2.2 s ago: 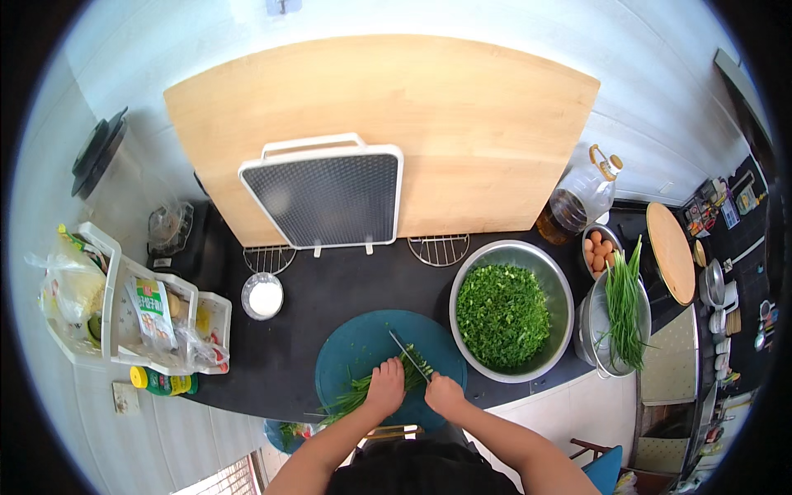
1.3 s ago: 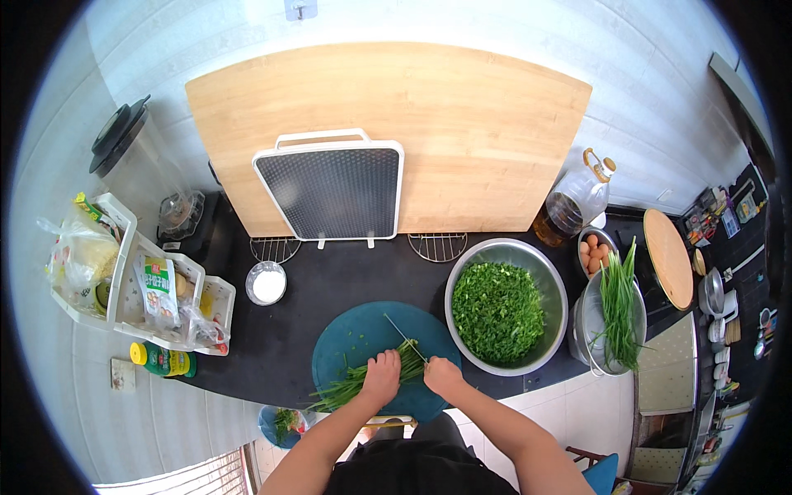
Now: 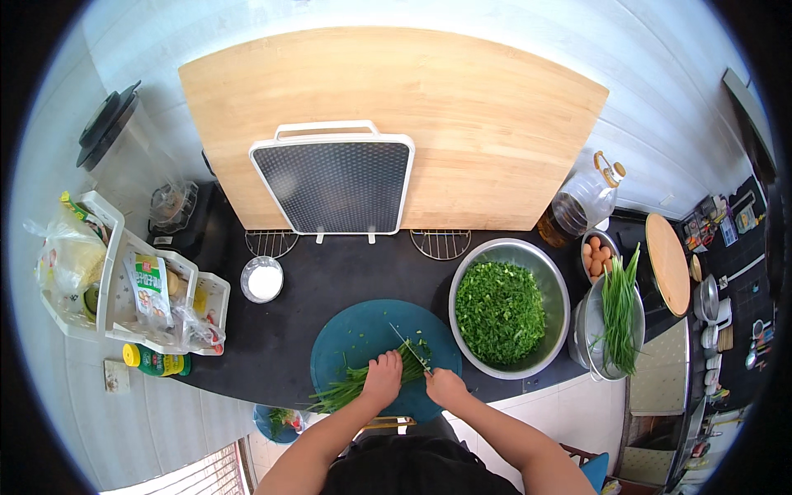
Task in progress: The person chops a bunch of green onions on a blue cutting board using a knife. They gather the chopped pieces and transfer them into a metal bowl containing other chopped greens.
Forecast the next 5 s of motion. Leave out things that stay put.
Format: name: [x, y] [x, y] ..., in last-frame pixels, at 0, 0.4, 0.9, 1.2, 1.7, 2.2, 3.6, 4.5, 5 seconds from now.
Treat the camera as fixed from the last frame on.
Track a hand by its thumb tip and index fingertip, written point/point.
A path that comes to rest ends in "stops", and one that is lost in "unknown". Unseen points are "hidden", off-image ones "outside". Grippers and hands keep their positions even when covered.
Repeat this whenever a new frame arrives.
kitchen knife: [412, 350] [401, 340] [402, 321] [422, 337] [405, 346] [418, 349] [393, 338] [414, 351] [420, 337]
right hand: [426, 373]/[435, 382] [419, 365]/[424, 370] [411, 348]/[418, 356] [434, 361]/[443, 370] [422, 371]/[430, 379] [435, 374]/[442, 382] [413, 363]/[420, 367] [428, 377]/[436, 384] [430, 365]/[440, 373]

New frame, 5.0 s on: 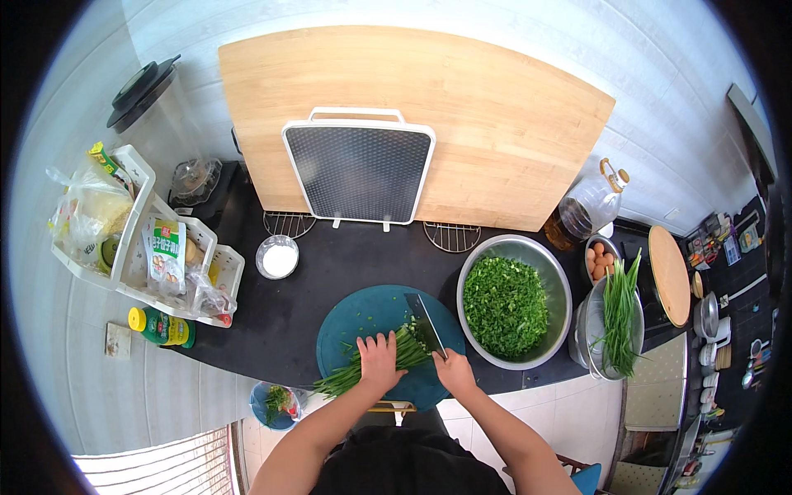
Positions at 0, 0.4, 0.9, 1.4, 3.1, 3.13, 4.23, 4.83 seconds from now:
kitchen knife: [426, 325] [417, 342] [399, 329] [385, 317] [409, 342] [409, 341] [416, 347] [415, 330]
right hand: [434, 352]/[442, 362] [430, 366]/[441, 375] [417, 354]/[421, 358] [405, 342]/[411, 349] [423, 363]/[437, 374] [422, 363]/[436, 374] [428, 370]/[438, 381] [425, 357]/[437, 366]

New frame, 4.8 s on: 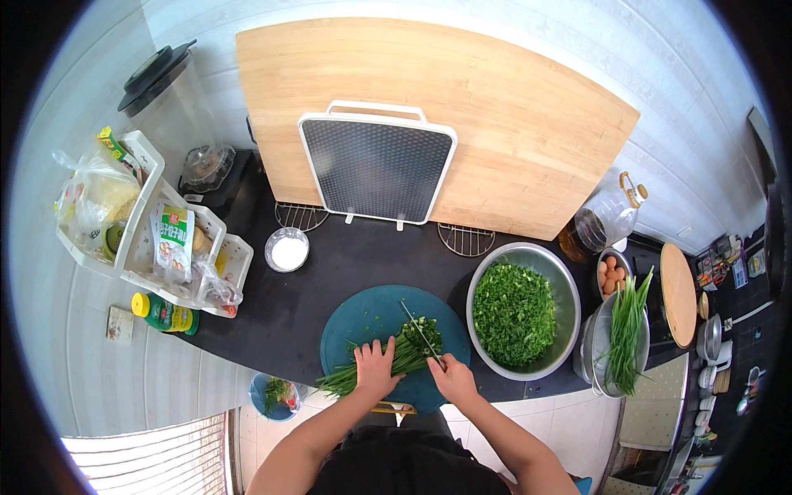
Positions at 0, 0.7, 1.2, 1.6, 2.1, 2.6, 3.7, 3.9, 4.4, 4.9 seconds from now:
kitchen knife: [422, 333] [405, 338] [404, 313] [420, 349] [411, 331] [414, 349] [418, 351] [415, 354] [423, 331] [412, 351]
right hand: [431, 361]/[442, 370] [418, 362]/[430, 373] [412, 340]/[420, 351] [431, 375]/[443, 387] [421, 360]/[428, 369] [425, 373]/[437, 382] [431, 379]/[441, 388] [425, 380]/[433, 386] [430, 361]/[435, 366] [426, 376]/[436, 383]

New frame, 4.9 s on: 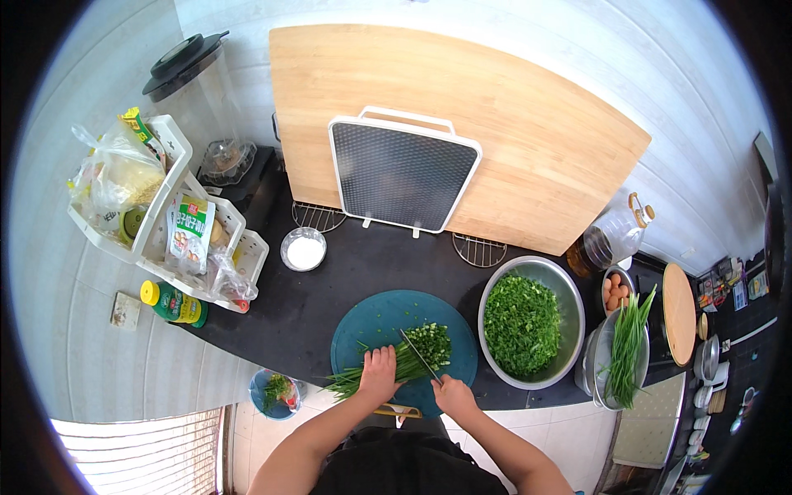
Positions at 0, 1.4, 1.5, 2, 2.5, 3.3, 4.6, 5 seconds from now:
kitchen knife: [421, 356] [408, 358] [405, 356] [392, 317] [418, 359] [429, 343] [402, 320] [420, 357]
right hand: [433, 381]/[442, 389] [427, 382]/[435, 390] [424, 380]/[431, 386] [404, 348]/[409, 352] [432, 387]/[439, 394] [443, 373]/[450, 384] [412, 345]/[419, 354] [431, 381]/[442, 392]

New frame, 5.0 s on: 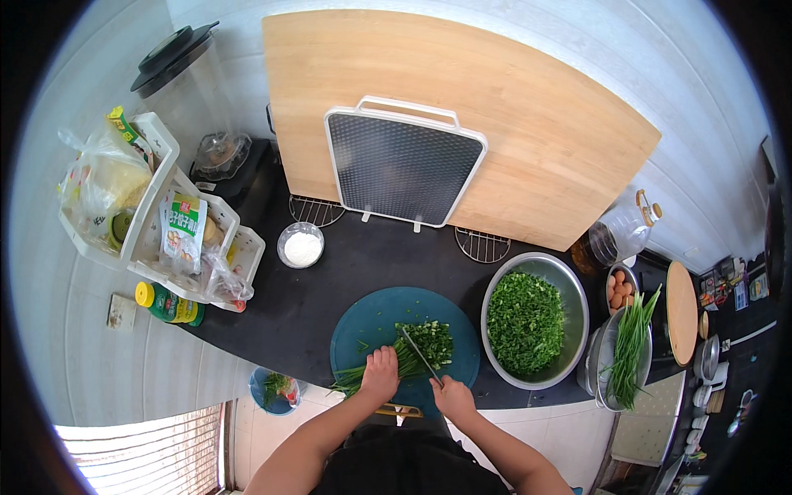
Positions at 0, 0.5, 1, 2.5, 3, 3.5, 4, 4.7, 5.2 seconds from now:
kitchen knife: [421, 355] [415, 337] [413, 354] [416, 359] [416, 342] [404, 353] [387, 339] [387, 340] [425, 335]
right hand: [432, 380]/[443, 390] [423, 366]/[430, 372] [425, 379]/[435, 388] [426, 387]/[434, 394] [425, 372]/[433, 378] [420, 379]/[426, 385] [408, 366]/[412, 370] [405, 364]/[410, 367] [432, 365]/[439, 375]

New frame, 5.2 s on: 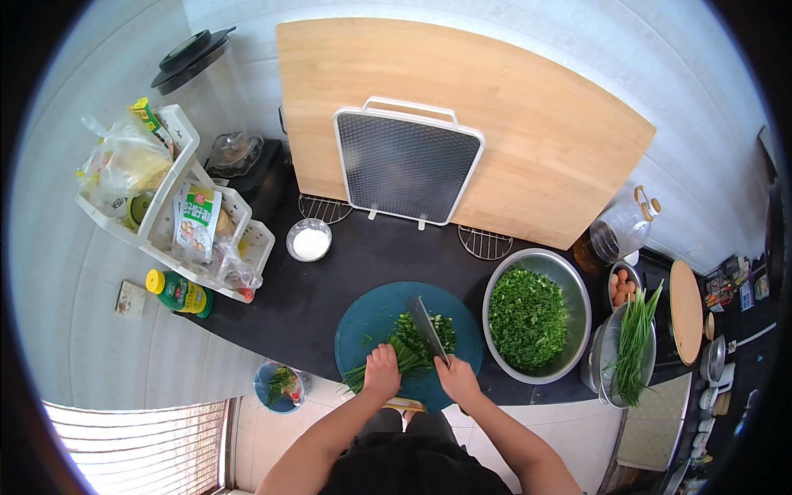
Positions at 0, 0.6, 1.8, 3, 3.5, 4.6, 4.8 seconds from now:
kitchen knife: [428, 329] [400, 335] [404, 344] [397, 346] [393, 310] [407, 331] [420, 337]
right hand: [435, 358]/[442, 369] [415, 361]/[423, 369] [421, 366]/[434, 377] [416, 368]/[427, 376] [402, 336]/[410, 345] [420, 356]/[429, 364] [430, 364]/[441, 372]

